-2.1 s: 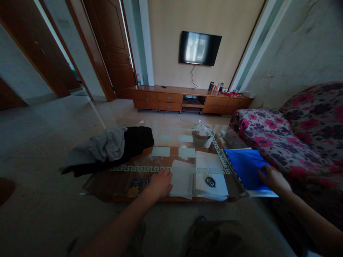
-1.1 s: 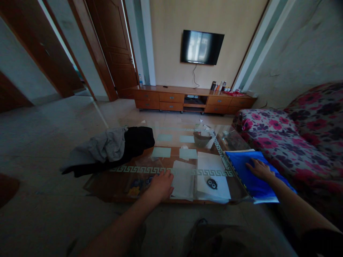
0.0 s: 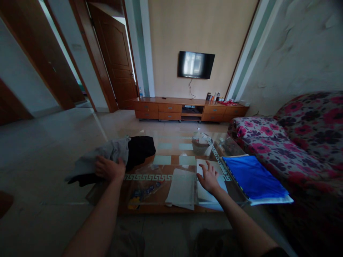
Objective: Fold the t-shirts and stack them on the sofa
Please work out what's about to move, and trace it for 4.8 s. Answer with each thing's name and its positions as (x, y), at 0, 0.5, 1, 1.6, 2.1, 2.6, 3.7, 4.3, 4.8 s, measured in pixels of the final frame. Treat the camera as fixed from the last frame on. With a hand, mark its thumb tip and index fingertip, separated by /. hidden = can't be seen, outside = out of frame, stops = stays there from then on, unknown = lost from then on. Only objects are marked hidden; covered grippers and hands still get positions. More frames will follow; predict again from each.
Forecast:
grey t-shirt: (105, 156) (130, 150) (159, 161) (182, 169) (181, 171) (180, 168) (176, 178) (191, 217) (179, 219)
left hand: (121, 158)/(101, 156) (137, 148)/(137, 147) (172, 165)/(169, 153) (174, 167)/(173, 161) (173, 168)/(170, 172) (151, 151)/(152, 153) (169, 194)/(177, 173) (132, 149)/(136, 150) (47, 138)/(76, 134)
right hand: (199, 174)/(200, 166) (178, 179)/(178, 165) unknown

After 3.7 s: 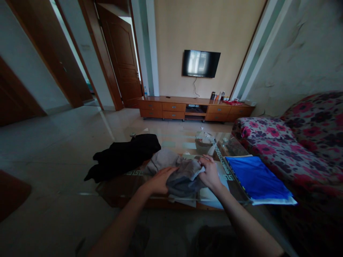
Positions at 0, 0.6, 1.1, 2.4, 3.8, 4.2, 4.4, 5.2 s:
grey t-shirt: (180, 173) (192, 203) (182, 200) (187, 181) (182, 173) (181, 169) (179, 171) (178, 171)
left hand: (173, 189)/(180, 169) (140, 145)/(144, 147) (74, 133)/(95, 130) (48, 88)/(68, 94) (160, 136)/(160, 134) (170, 142)/(171, 139) (170, 144)/(170, 139) (158, 151)/(158, 144)
right hand: (199, 170)/(199, 170) (243, 149)/(243, 148) (318, 116)/(311, 129) outside (208, 141)/(212, 140) (193, 143)/(194, 138) (191, 144)/(192, 139) (193, 159)/(196, 155)

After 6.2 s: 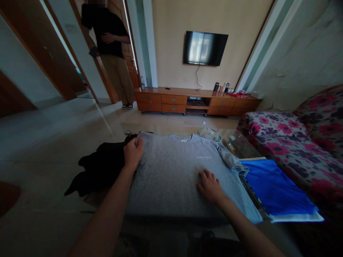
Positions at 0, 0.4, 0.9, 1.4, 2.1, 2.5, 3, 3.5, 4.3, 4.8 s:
grey t-shirt: (180, 177) (183, 177) (182, 177) (182, 177) (182, 177) (188, 177) (188, 178) (189, 178) (184, 178) (184, 178)
left hand: (143, 140)/(142, 144) (159, 158)/(160, 158) (145, 156)/(145, 154) (143, 171)/(141, 167) (144, 174)/(139, 170) (169, 173)/(172, 165) (168, 174)/(171, 166) unknown

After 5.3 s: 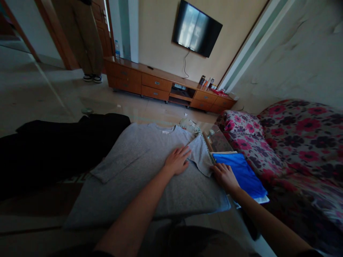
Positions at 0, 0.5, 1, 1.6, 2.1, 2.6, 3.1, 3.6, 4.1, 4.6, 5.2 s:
right hand: (216, 172)/(211, 169) (212, 166)/(209, 165) (193, 147)/(197, 140) (199, 140)/(197, 139) (197, 138)/(194, 137) (197, 136)/(197, 136) (191, 140)/(196, 135) (191, 140)/(198, 136) (193, 148)/(198, 142) (195, 156)/(198, 148) (197, 160)/(200, 150)

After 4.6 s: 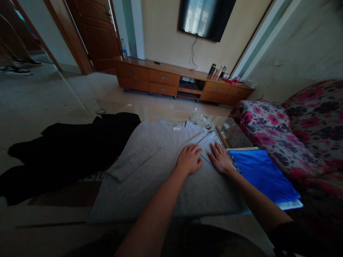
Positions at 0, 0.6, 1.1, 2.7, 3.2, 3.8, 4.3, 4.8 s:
grey t-shirt: (167, 170) (167, 170) (167, 170) (167, 170) (178, 176) (179, 205) (184, 203) (182, 198)
left hand: (202, 160)/(203, 151) (195, 159)/(199, 153) (136, 172)/(135, 159) outside/(109, 238) (99, 252)/(105, 240) outside outside outside/(124, 230)
right hand: (209, 154)/(212, 145) (212, 158)/(215, 147) (218, 163)/(222, 154) (245, 244)/(238, 220) (246, 246)/(245, 237) (295, 256)/(277, 245) outside/(298, 232) outside

